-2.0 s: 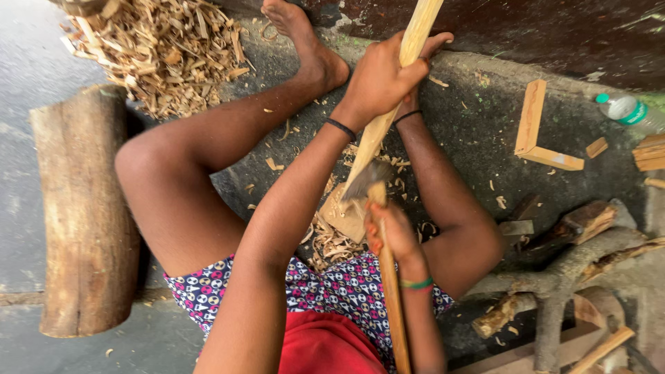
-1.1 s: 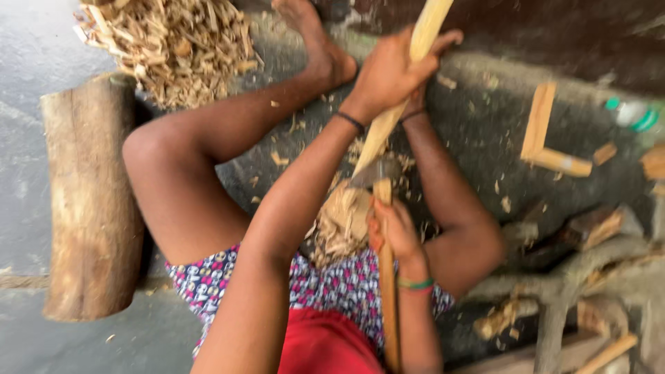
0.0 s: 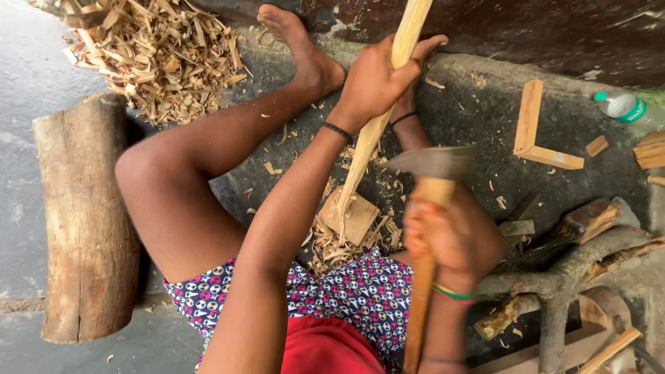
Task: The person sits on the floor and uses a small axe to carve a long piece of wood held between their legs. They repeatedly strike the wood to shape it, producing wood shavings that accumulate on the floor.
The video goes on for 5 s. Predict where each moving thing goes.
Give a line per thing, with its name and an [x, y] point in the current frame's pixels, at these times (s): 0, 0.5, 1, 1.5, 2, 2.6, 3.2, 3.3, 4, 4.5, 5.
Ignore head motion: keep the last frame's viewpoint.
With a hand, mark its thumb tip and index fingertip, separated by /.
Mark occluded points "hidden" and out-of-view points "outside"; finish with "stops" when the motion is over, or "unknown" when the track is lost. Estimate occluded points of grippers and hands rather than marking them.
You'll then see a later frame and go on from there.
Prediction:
small axe with wooden handle: [429, 220] [381, 235] [474, 230] [385, 238] [393, 234] [471, 254] [393, 233] [424, 236] [384, 230] [372, 238] [465, 263]
left hand: [413, 63]/[404, 47] [414, 65]/[406, 45] [411, 60]/[404, 57] [406, 57]/[396, 60] [407, 59]/[402, 57] [409, 60]/[405, 56] [411, 59]/[406, 54] [412, 57]/[406, 51] [414, 54]/[403, 53] [415, 56]/[405, 51] [415, 58]/[407, 57]
right hand: [430, 201]/[415, 196] [372, 208]/[367, 214] [474, 226]/[455, 212] [377, 223]/[373, 226] [381, 222]/[374, 220] [478, 258]/[460, 237] [379, 219]/[376, 218] [419, 229]/[410, 221] [373, 219]/[370, 220] [367, 223]/[362, 227] [468, 273]/[446, 248]

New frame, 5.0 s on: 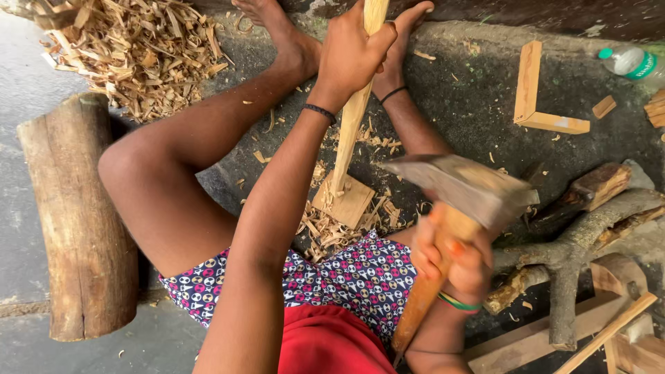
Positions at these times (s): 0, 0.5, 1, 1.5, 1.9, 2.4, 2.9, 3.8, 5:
small axe with wooden handle: [453, 234] [372, 221] [446, 232] [401, 219] [398, 231] [405, 236] [367, 218] [364, 217] [433, 229]
left hand: [388, 24]/[381, 24] [385, 18]/[372, 13] [394, 20]/[382, 30] [399, 25]/[383, 19] [405, 17]/[389, 21] [410, 23]/[390, 21] [404, 14]/[379, 11] [392, 27]/[377, 27] [405, 21]/[386, 10]
right hand: [455, 243]/[433, 221] [366, 206]/[362, 208] [411, 204]/[405, 207] [392, 210]/[383, 204] [367, 205]/[364, 204] [407, 235]/[393, 224] [361, 203]/[354, 204] [354, 201]/[352, 208] [439, 225]/[422, 211]

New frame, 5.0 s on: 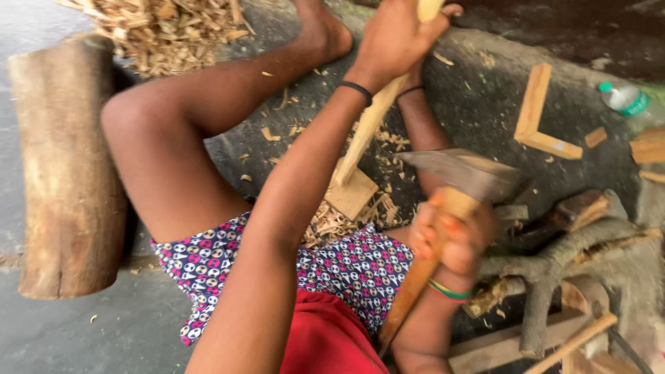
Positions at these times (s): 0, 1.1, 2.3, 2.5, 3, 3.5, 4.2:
small axe with wooden handle: [445, 223] [377, 216] [380, 231] [378, 228] [387, 209] [433, 173] [391, 165]
long pale wooden stick: [384, 96] [383, 97] [385, 76] [381, 72] [391, 59] [397, 51] [391, 52]
left hand: [451, 12]/outside [455, 7]/[426, 14] [430, 17]/[420, 5] [426, 15]/[419, 1] [426, 24]/[425, 20] [440, 12]/outside [429, 4]/outside
right hand: [453, 220]/[436, 205] [370, 199]/[366, 203] [372, 222]/[367, 214] [371, 220]/[366, 213] [381, 193]/[375, 182] [442, 150]/[417, 136] [392, 144]/[371, 142]

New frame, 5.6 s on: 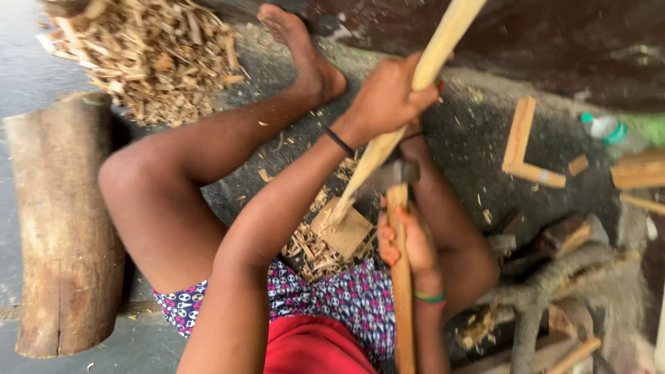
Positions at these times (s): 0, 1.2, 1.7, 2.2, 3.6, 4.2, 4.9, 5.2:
small axe with wooden handle: [399, 226] [504, 234] [479, 220] [406, 223] [400, 230] [428, 230] [490, 243] [393, 237]
long pale wooden stick: [396, 127] [396, 129] [397, 129] [392, 131] [394, 133] [388, 137] [392, 136] [385, 141]
left hand: [434, 88]/[443, 58] [437, 89]/[450, 58] [440, 86]/[452, 58] [427, 90]/[446, 59] [439, 88]/[441, 72] [434, 85]/[439, 72] [439, 83]/[433, 78] [433, 81]/[424, 72]
right hand: [401, 205]/[383, 203] [520, 223]/[480, 199] [501, 208]/[465, 187] [406, 210]/[389, 206] [398, 210]/[384, 210] [432, 211]/[411, 208] [485, 222]/[460, 213] [388, 226]/[377, 227]

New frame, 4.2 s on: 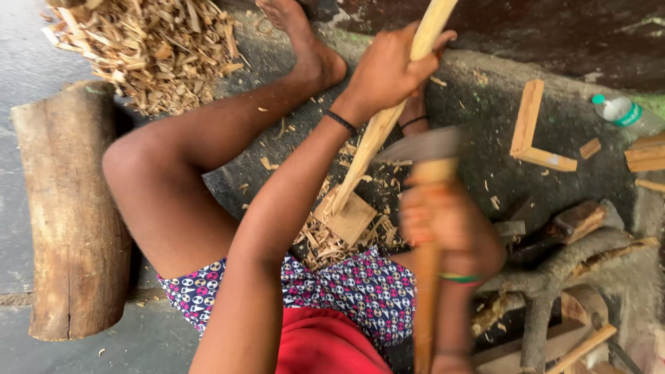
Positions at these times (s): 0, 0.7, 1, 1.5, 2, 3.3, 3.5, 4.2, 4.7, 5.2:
small axe with wooden handle: [430, 208] [493, 216] [396, 218] [480, 227] [454, 221] [384, 229] [379, 238] [370, 240] [488, 251] [420, 226]
left hand: [432, 58]/[437, 44] [437, 55]/[431, 52] [431, 54]/[422, 46] [432, 57]/[425, 54] [435, 59]/[429, 53] [436, 52]/[431, 37] [439, 46]/[430, 26] [444, 48]/[436, 37] [432, 57]/[428, 50] [435, 55]/[428, 51]
right hand: [434, 187]/[413, 186] [487, 195]/[461, 188] [390, 207]/[380, 208] [498, 219]/[464, 197] [459, 207]/[435, 196] [376, 208]/[370, 210] [372, 224]/[365, 222] [363, 215]/[357, 224] [501, 257]/[470, 230] [426, 208]/[410, 202]

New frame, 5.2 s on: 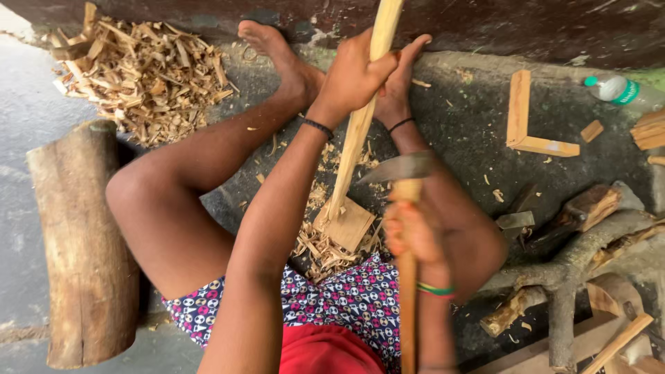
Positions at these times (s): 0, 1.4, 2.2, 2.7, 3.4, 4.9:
small axe with wooden handle: [407, 220] [365, 240] [361, 243] [457, 253] [409, 251] [375, 240]
left hand: [393, 53]/[389, 52] [399, 50]/[392, 38] [409, 47]/[398, 46] [399, 52]/[395, 48] [399, 54]/[392, 53] [404, 60]/[408, 42]
right hand: [410, 201]/[396, 198] [358, 221]/[351, 223] [354, 226]/[350, 227] [468, 261]/[442, 236] [410, 242]/[397, 229] [367, 228]/[365, 231]

